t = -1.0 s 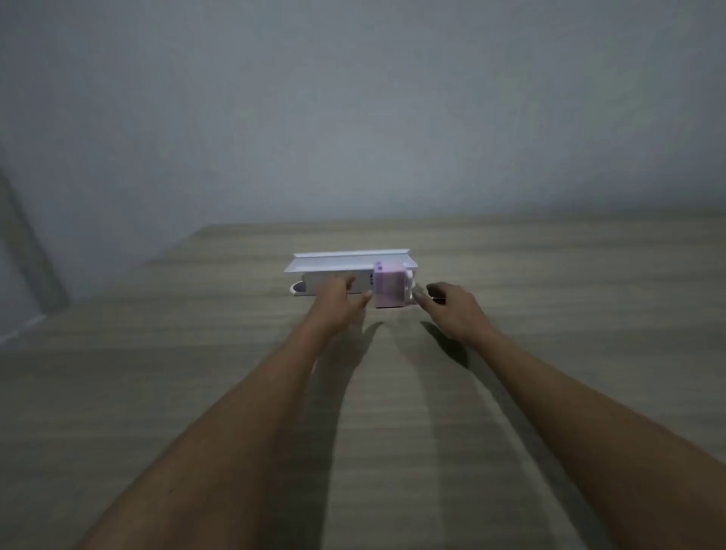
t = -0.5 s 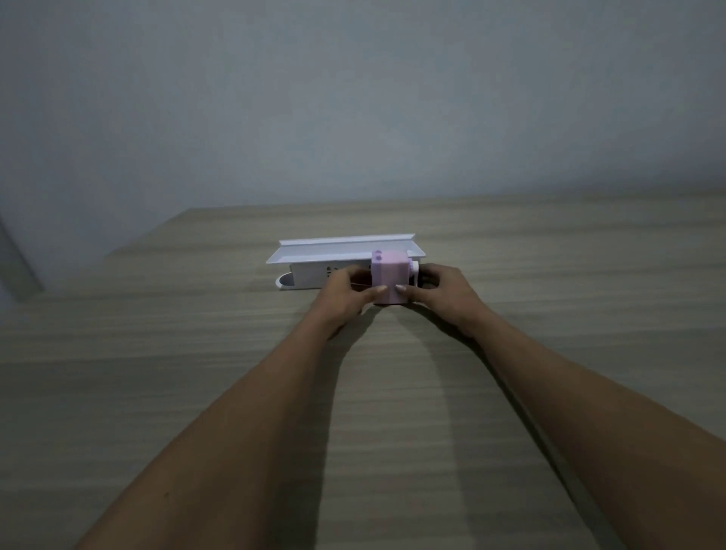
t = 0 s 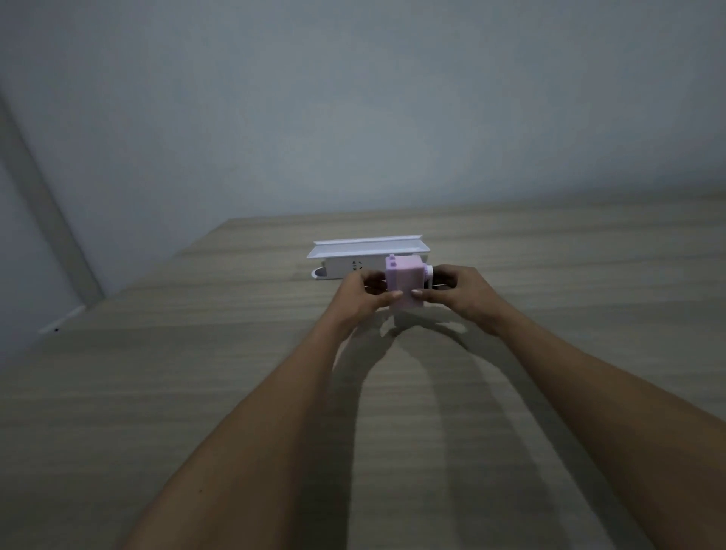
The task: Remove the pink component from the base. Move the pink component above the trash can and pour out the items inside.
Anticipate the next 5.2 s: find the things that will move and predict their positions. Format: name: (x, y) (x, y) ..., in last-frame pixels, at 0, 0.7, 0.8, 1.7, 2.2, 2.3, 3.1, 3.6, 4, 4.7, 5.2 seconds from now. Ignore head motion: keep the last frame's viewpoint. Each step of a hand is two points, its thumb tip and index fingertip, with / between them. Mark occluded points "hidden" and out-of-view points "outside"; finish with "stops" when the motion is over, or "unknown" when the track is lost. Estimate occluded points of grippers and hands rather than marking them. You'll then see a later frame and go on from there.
pink pencil sharpener body: (406, 281) (394, 373) (394, 382) (399, 389) (410, 401) stops
small pink shavings drawer: hidden hidden hidden (367, 390) (313, 376) (319, 359) (633, 340) outside outside outside outside
left hand: (396, 299)/(390, 281) (385, 392)/(371, 361) (385, 401)/(372, 367) (355, 421)/(344, 371) (295, 410)/(283, 366) (300, 393)/(288, 346) (607, 370)/(569, 298) outside outside outside outside
right hand: (417, 298)/(416, 277) (412, 392)/(411, 360) (415, 400)/(412, 366) (411, 408)/(408, 371) (427, 395)/(437, 333) (428, 377)/(436, 321) (710, 382)/(671, 317) outside unknown

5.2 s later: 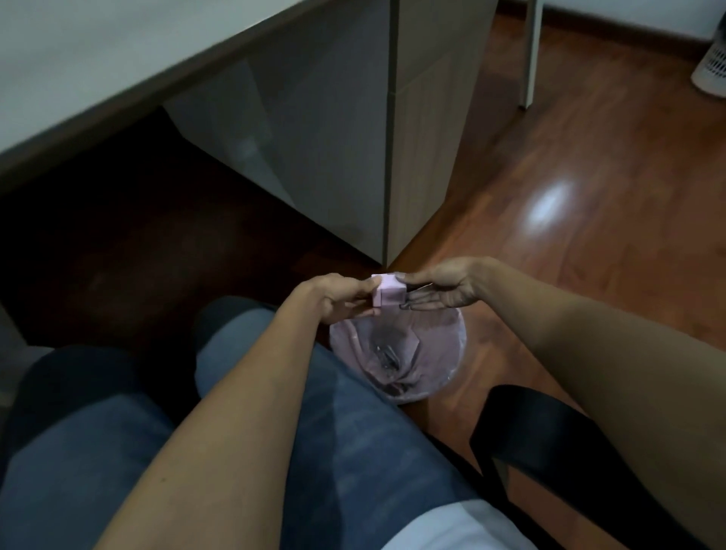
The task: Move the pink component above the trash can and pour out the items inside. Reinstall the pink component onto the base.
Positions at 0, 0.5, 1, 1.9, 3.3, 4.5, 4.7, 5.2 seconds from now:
small pink shavings drawer: (389, 289) (385, 279) (377, 261) (389, 33) outside outside hidden hidden
left hand: (381, 283)/(381, 295) (378, 262)/(380, 289) (368, 277)/(363, 258) (381, 65)/(366, 29) unknown
right hand: (396, 281)/(400, 292) (389, 265)/(401, 288) (391, 273)/(382, 258) (420, 57)/(402, 8) outside outside outside outside

